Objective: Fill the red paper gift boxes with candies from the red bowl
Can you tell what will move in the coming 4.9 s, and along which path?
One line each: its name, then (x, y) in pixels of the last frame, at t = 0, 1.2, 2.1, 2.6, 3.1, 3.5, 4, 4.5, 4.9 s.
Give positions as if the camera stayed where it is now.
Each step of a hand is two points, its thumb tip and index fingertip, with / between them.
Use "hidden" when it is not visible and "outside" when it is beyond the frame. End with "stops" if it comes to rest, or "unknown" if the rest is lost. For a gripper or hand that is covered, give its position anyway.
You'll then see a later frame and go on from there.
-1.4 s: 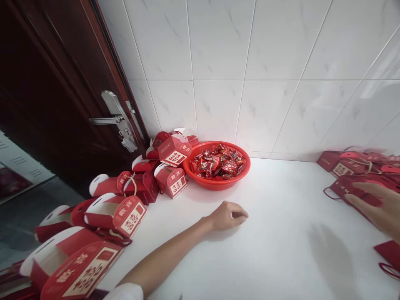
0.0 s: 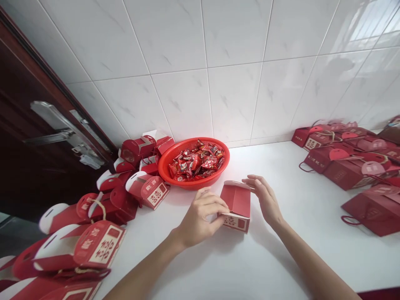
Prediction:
red paper gift box: (235, 206) (233, 207) (232, 206) (220, 212) stops
left hand: (226, 212)/(229, 217) (223, 195)/(225, 198) (237, 229)/(229, 182) (216, 239)/(219, 189) (197, 153)/(201, 148) (206, 155)/(213, 149) (199, 144)/(197, 149) (200, 151)/(200, 143) (202, 150)/(203, 147)
right hand: (256, 178)/(247, 178) (231, 215)/(234, 176) (250, 192)/(246, 189) (238, 199)/(234, 200) (239, 189)/(239, 198) (237, 194)/(237, 200) (235, 198)/(235, 204) (234, 199)/(235, 204) (233, 201)/(235, 206)

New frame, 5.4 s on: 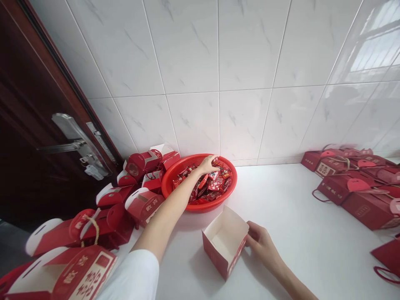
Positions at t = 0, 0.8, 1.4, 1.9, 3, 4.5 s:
red and gold snack packet: hidden hidden (210, 163) (223, 165) (256, 204) (260, 208)
left hand: (217, 169)/(220, 159) (206, 179)/(205, 179) (208, 166)/(207, 168) (221, 165)/(220, 157) (248, 211)/(243, 210) (253, 211)/(249, 216)
right hand: (240, 233)/(242, 239) (239, 234)/(241, 239) (240, 234)/(242, 241) (248, 218)/(247, 224) (258, 205)/(251, 211) (263, 209)/(257, 216)

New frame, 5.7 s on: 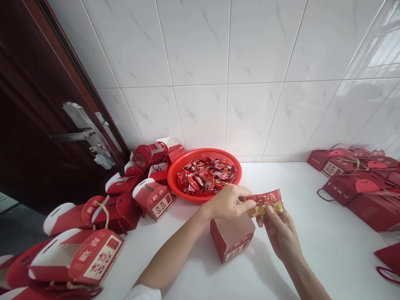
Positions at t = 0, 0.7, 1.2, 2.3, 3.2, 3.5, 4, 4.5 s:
left hand: (255, 203)/(252, 212) (253, 202)/(251, 211) (225, 163)/(226, 165) (198, 164)/(198, 163) (213, 158)/(210, 161) (221, 166)/(219, 172) (221, 174)/(220, 179) (220, 174)/(220, 180)

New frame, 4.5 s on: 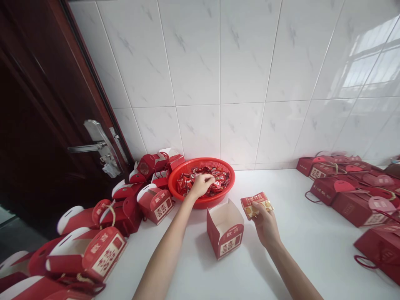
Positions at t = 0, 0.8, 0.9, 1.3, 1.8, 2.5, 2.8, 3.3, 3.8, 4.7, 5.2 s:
red and gold snack packet: (256, 205) (251, 196) (247, 186) (230, 170) (228, 172) stops
left hand: (215, 178)/(215, 184) (215, 179)/(216, 182) (215, 179)/(216, 182) (212, 176)/(215, 179) (214, 175)/(216, 176) (213, 173)/(211, 176) (213, 172)/(211, 175) (211, 172)/(211, 175) (212, 172)/(213, 173) (211, 171)/(212, 172) (211, 171)/(211, 171)
right hand: (251, 201)/(255, 205) (245, 193)/(248, 195) (241, 185)/(243, 186) (221, 168)/(221, 167) (216, 172)/(216, 170) (216, 172)/(217, 169) (216, 173)/(217, 169) (217, 171)/(219, 169) (216, 171)/(216, 169) (214, 173)/(215, 171) (213, 174)/(215, 170)

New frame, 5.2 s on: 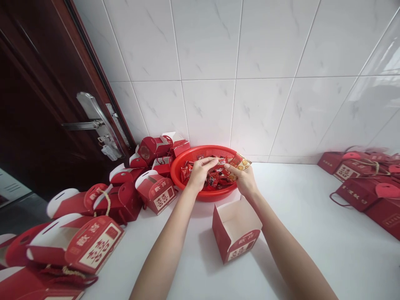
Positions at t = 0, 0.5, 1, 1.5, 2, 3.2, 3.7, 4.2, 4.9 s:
left hand: (221, 160)/(220, 160) (224, 160)/(223, 161) (225, 158)/(224, 160) (227, 162)/(226, 164) (227, 162)/(222, 167) (226, 163)/(224, 168) (225, 162)/(224, 165) (225, 163)/(222, 158) (203, 165)/(205, 164)

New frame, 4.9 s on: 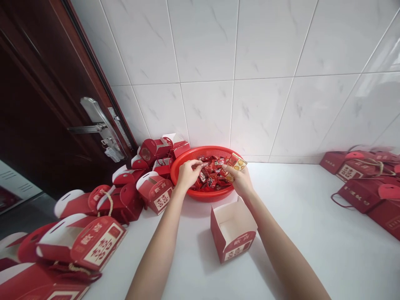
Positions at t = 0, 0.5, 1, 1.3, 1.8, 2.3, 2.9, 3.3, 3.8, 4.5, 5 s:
orange and white candy packet: hidden hidden hidden hidden hidden hidden hidden (199, 169) (202, 163) (211, 168) (225, 163)
left hand: (202, 166)/(204, 165) (200, 176)/(200, 167) (204, 169)/(201, 161) (204, 165)/(199, 158) (204, 165)/(200, 158) (199, 167)/(202, 160) (201, 175)/(207, 169) (200, 160)/(198, 161) (200, 154)/(199, 158) (213, 159)/(211, 160) (208, 176)/(208, 170)
right hand: (222, 164)/(223, 160) (222, 165)/(222, 161) (222, 165)/(222, 161) (221, 165)/(223, 161) (221, 164)/(222, 161) (221, 165)/(222, 162) (221, 165)/(223, 161) (221, 165)/(222, 162) (218, 167)/(219, 165) (219, 164)/(218, 164) (229, 158)/(231, 160)

